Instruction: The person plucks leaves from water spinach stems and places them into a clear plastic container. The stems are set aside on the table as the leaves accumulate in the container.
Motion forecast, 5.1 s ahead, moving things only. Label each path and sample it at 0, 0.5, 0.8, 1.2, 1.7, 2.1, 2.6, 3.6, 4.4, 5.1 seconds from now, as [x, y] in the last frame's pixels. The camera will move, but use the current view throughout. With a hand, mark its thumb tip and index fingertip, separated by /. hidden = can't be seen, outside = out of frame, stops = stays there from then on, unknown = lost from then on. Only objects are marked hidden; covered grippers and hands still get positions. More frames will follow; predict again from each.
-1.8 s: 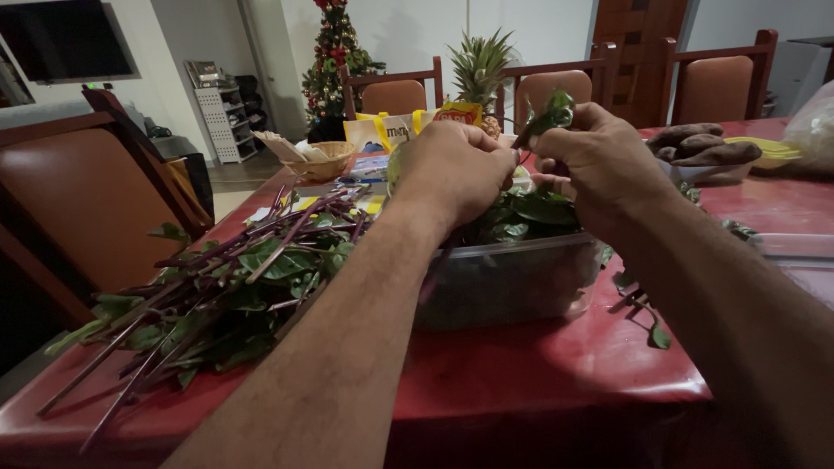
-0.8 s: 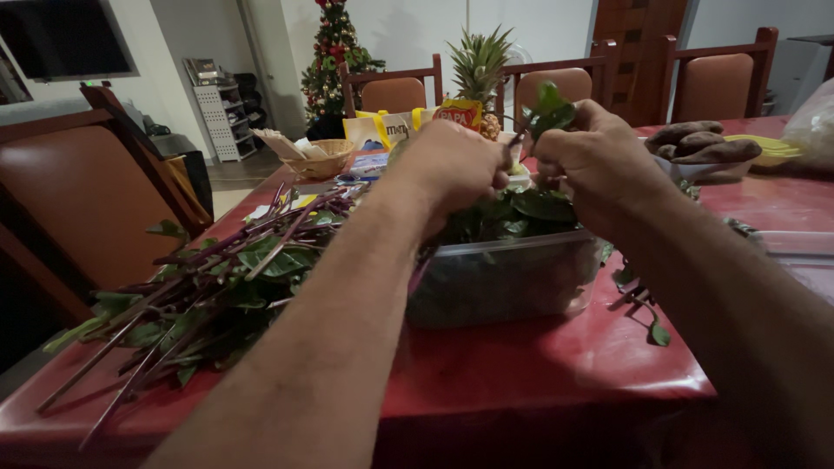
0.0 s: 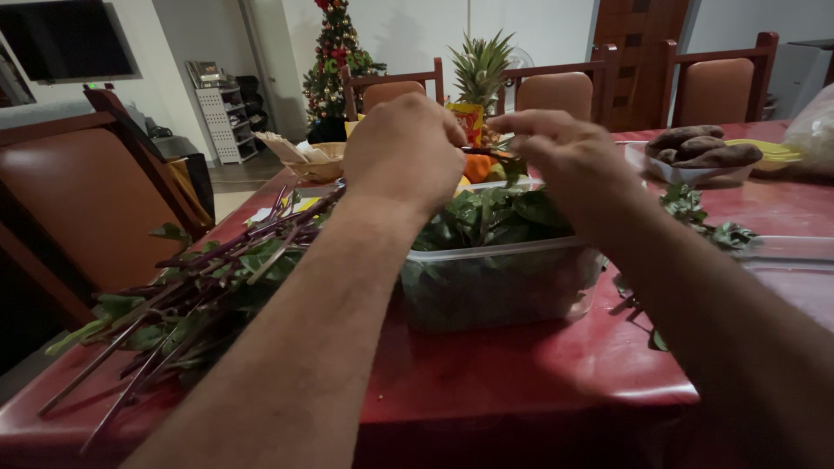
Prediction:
long leafy water spinach stem: hidden hidden hidden hidden hidden hidden [642, 260] [602, 160] [460, 110] [479, 107]
left hand: [450, 150]/[463, 144] [478, 154]/[477, 151] [468, 150]/[474, 142] [395, 160]/[380, 138] [548, 205]/[529, 223] [524, 165]/[504, 204] [501, 143]/[486, 180] [478, 140]/[479, 174] [485, 133]/[477, 145] [470, 143]/[469, 145]
right hand: [521, 149]/[500, 133] [510, 164]/[493, 169] [525, 160]/[512, 151] [526, 133]/[510, 124] [634, 144]/[623, 147] [592, 242]/[595, 241] [607, 235]/[599, 223] [612, 141]/[608, 148] [475, 138]/[492, 116] [470, 159]/[467, 133]

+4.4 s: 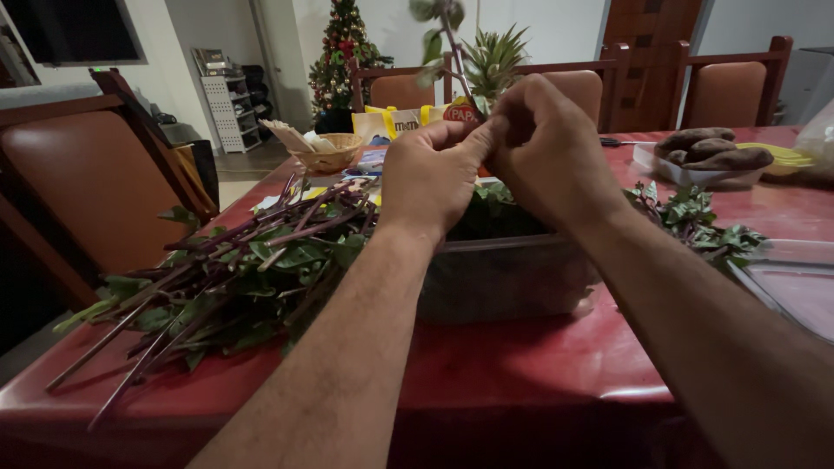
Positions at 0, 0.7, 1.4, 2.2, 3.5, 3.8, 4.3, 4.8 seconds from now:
long leafy water spinach stem: [472, 102] [491, 99] [484, 104] [481, 116] [441, 106] [412, 100] [368, 141] [447, 156]
left hand: [497, 125]/[488, 137] [481, 135]/[480, 137] [468, 129]/[472, 136] [468, 131]/[475, 127] [436, 121]/[451, 129] [412, 103]/[425, 110] [367, 145]/[377, 160] [430, 188]/[438, 201]
right hand: [486, 130]/[504, 108] [481, 151]/[479, 124] [500, 145]/[505, 126] [489, 155]/[490, 141] [530, 115]/[509, 121] [527, 115]/[505, 129] [525, 115]/[510, 119] [506, 142]/[494, 130]

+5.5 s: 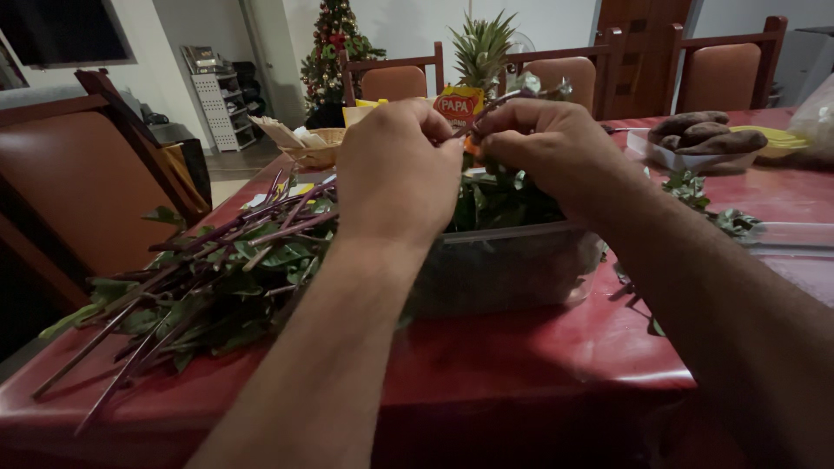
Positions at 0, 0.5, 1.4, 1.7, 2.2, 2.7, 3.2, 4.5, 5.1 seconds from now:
long leafy water spinach stem: [463, 132] [465, 142] [435, 130] [457, 131] [469, 137] [455, 135] [474, 136] [477, 126] [474, 124]
left hand: [459, 139]/[447, 140] [459, 153]/[451, 158] [435, 142]/[436, 162] [459, 140]/[461, 160] [465, 152]/[464, 168] [454, 150]/[455, 161] [476, 155]/[453, 176] [465, 135]/[472, 142] [467, 134]/[463, 144]
right hand: [486, 145]/[477, 139] [495, 145]/[484, 141] [485, 145]/[465, 127] [475, 157]/[464, 154] [496, 157]/[485, 161] [531, 103]/[539, 64] [497, 122]/[492, 113] [511, 129]/[496, 137] [506, 115]/[503, 99]

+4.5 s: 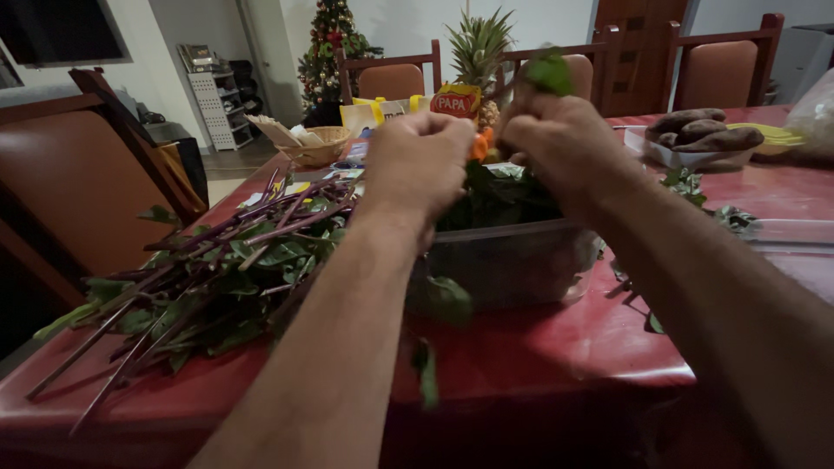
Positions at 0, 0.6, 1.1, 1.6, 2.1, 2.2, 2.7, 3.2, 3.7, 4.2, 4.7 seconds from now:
long leafy water spinach stem: [476, 124] [473, 122] [476, 132] [479, 142] [438, 125] [435, 129] [457, 139] [332, 238] hidden hidden hidden
left hand: [463, 133]/[471, 140] [466, 132]/[462, 142] [467, 149]/[466, 167] [467, 152]/[468, 173] [428, 137]/[432, 130] [425, 139]/[431, 132] [446, 147]/[447, 141] [345, 91]/[360, 119] [353, 212]/[318, 196] [508, 190]/[497, 151] [466, 195]/[455, 150]
right hand: [509, 127]/[495, 135] [505, 113]/[502, 97] [506, 122]/[486, 87] [509, 136]/[498, 146] [523, 119]/[526, 56] [509, 120]/[510, 104] [494, 139]/[481, 147] [500, 120]/[480, 111] [576, 86]/[556, 84] [514, 205]/[503, 162] [526, 187]/[505, 149]

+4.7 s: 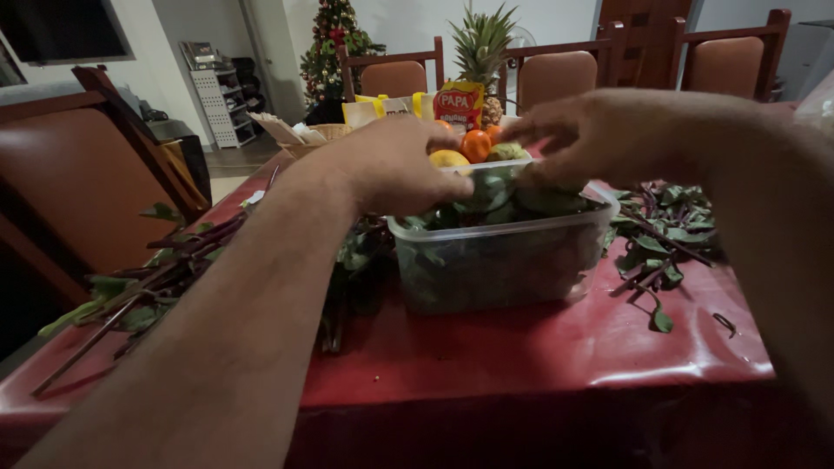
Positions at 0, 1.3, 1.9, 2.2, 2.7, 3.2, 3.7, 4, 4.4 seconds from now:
heap of plucked green leaves: [498, 205] [516, 202] [504, 194] [503, 195] [493, 200] [500, 206] [533, 201] stops
left hand: [464, 190]/[453, 145] [484, 226]/[470, 218] [472, 213]/[474, 168] [461, 226]/[469, 173] [462, 224]/[461, 221] [459, 214]/[454, 213] [512, 195]/[508, 186] [514, 178]/[497, 197] [514, 140]/[513, 153]
right hand: [524, 182]/[502, 143] [486, 189]/[475, 172] [524, 219]/[488, 176] [533, 197]/[500, 157] [531, 214]/[522, 216] [502, 202]/[490, 194] [532, 179]/[521, 170] [639, 148]/[628, 145] [678, 243]/[681, 240]

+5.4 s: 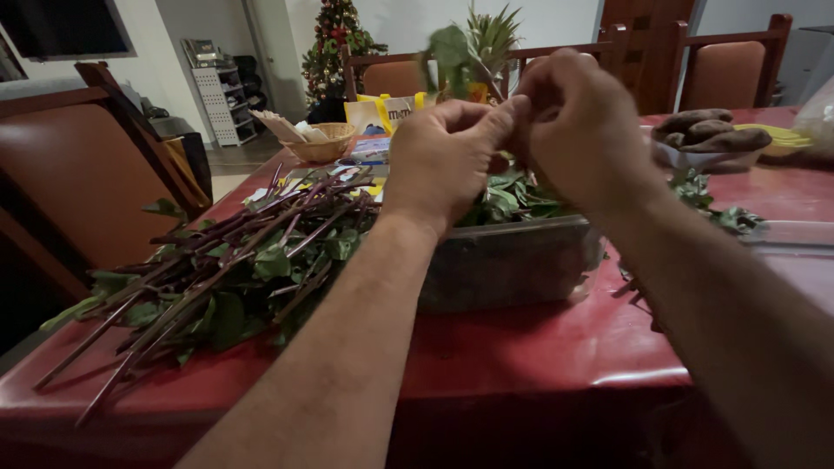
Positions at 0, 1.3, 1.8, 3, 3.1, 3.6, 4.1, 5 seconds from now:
short leafy water spinach stem: [498, 98] [479, 109] [483, 107] [498, 120] [499, 122] [500, 119] [498, 118] [491, 93]
left hand: [516, 104]/[510, 124] [475, 111]/[483, 115] [476, 114]/[484, 125] [502, 134]/[488, 145] [501, 136]/[486, 148] [499, 137]/[485, 150] [492, 135]/[481, 145] [480, 115]/[478, 136]
right hand: [511, 105]/[528, 83] [498, 134]/[491, 126] [496, 138]/[494, 130] [516, 121]/[515, 99] [517, 121]/[513, 105] [522, 119]/[520, 105] [515, 122]/[526, 122] [540, 101]/[527, 111]

